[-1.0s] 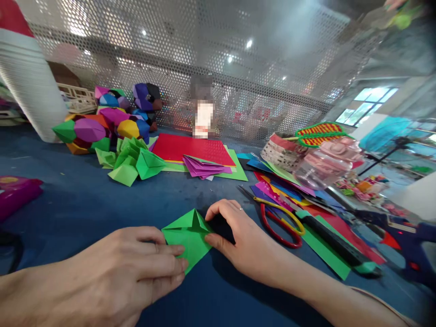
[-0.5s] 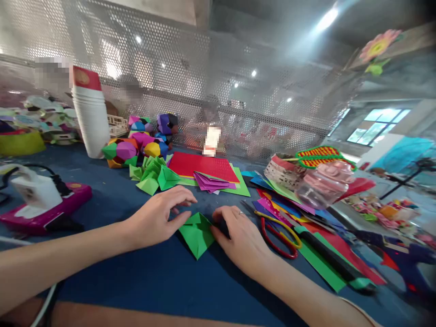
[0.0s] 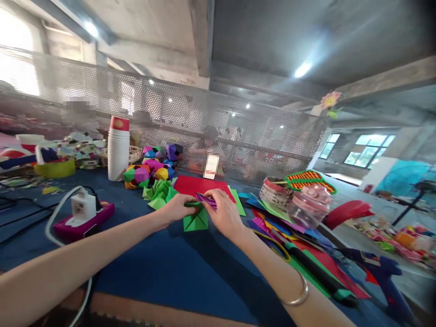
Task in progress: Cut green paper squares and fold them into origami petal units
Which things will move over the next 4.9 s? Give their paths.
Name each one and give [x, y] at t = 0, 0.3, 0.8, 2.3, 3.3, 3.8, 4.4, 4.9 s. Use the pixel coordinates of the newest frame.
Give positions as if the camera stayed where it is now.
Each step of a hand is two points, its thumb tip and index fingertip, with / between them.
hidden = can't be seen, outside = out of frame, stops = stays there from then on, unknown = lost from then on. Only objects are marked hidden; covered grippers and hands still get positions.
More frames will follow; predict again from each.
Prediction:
green origami petal unit: [196, 217] [193, 206] [199, 210] [196, 211] [190, 217] [199, 206] [202, 211] [197, 215]
left hand: [204, 205]/[204, 201] [195, 200]/[194, 198] [200, 213]/[201, 210] [196, 215]/[196, 211] [196, 201]/[190, 207] [193, 205]/[191, 194] [192, 209]/[201, 195] [191, 213]/[194, 212]
right hand: [203, 203]/[202, 200] [196, 204]/[194, 209] [201, 207]/[203, 209] [196, 209]/[202, 204] [190, 227]/[192, 228] [197, 215]/[198, 217] [197, 220]/[197, 218] [201, 222]/[198, 224]

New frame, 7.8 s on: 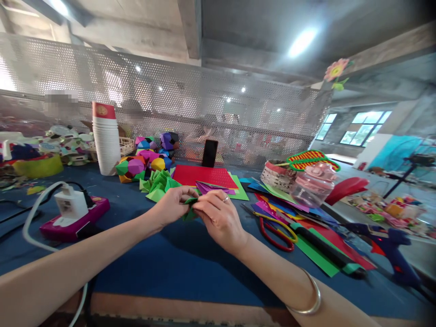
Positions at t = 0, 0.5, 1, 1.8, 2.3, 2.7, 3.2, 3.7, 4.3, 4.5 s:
green origami petal unit: [191, 209] [196, 209] [194, 208] [199, 214] [199, 215] [199, 215] [199, 215] [199, 214] [191, 197] [193, 201]
left hand: [194, 210]/[200, 201] [198, 214]/[205, 203] [198, 208]/[197, 207] [198, 214]/[199, 216] stops
right hand: [195, 208]/[192, 210] [201, 210]/[200, 196] [210, 163]/[213, 160] [204, 154]/[209, 153] [206, 155]/[211, 154] [212, 157]/[215, 155] [212, 156]/[215, 154] unknown

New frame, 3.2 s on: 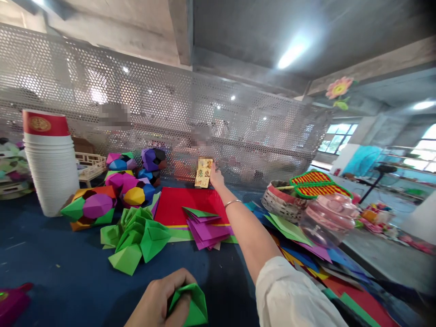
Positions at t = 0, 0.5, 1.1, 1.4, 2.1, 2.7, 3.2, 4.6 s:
green origami petal unit: [191, 305] [191, 303] [179, 276] [182, 287] [190, 284] [203, 290] [198, 278] [191, 292]

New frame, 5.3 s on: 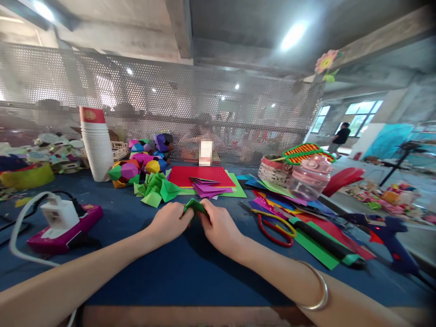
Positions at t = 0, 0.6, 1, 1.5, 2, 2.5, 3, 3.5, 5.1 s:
green origami petal unit: [195, 207] [189, 204] [194, 199] [195, 194] hidden hidden hidden hidden hidden
green folded paper triangle: [203, 180] [203, 180] [203, 180] [203, 180] [203, 180] [201, 179] [200, 174] [217, 160] [192, 214]
left hand: [194, 220]/[191, 212] [193, 214]/[189, 209] [194, 213]/[190, 209] [209, 226]/[186, 237] [205, 222]/[185, 234] [202, 221]/[185, 234] [202, 220]/[185, 231] [203, 220]/[183, 228] [194, 200]/[201, 211]
right hand: [201, 213]/[198, 215] [200, 215]/[201, 221] [205, 204]/[207, 210] [202, 197]/[204, 204] [207, 172]/[209, 166] [205, 184]/[206, 179] [211, 182]/[207, 174] [229, 166]/[221, 159] [195, 240]/[194, 220]

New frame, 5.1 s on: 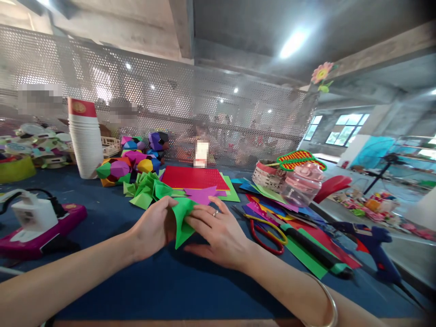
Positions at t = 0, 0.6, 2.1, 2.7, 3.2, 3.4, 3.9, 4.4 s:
green folded paper triangle: [183, 219] [191, 235] [187, 245] [189, 237] [190, 229] stops
left hand: [185, 204]/[192, 215] [187, 227]/[204, 219] [182, 236]/[183, 231] [191, 243]/[195, 235] [187, 238]/[184, 247] [192, 237]/[188, 248] [194, 236]/[179, 253] [195, 239]/[177, 254]
right hand: [184, 246]/[185, 224] [194, 237]/[193, 245] [184, 245]/[196, 236] [189, 238]/[190, 238] [188, 229]/[198, 234] [193, 226]/[201, 239] [201, 227]/[206, 239] [197, 227]/[206, 241]

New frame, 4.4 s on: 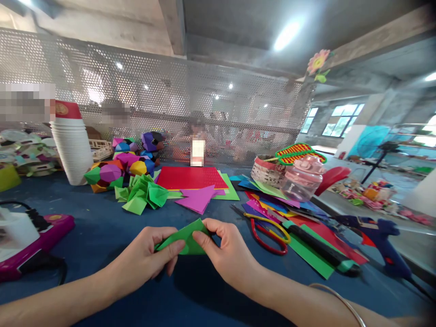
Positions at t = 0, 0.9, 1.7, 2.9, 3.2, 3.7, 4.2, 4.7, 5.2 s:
green folded paper triangle: [187, 239] [190, 242] [194, 232] [194, 231] [195, 233] [194, 235] [197, 232] [184, 253] [181, 241]
left hand: [192, 246]/[173, 263] [191, 242]/[170, 268] [189, 230]/[179, 246] [182, 229]/[182, 246] [179, 226]/[173, 252] [177, 230]/[151, 270] [173, 221]/[165, 261] [188, 246]/[174, 260] [182, 237]/[175, 255]
right hand: [193, 232]/[203, 248] [193, 227]/[209, 247] [204, 218]/[216, 240] [201, 214]/[218, 236] [200, 216]/[218, 236] [198, 217]/[218, 235] [201, 214]/[223, 231] [186, 238]/[199, 259] [187, 234]/[189, 243]

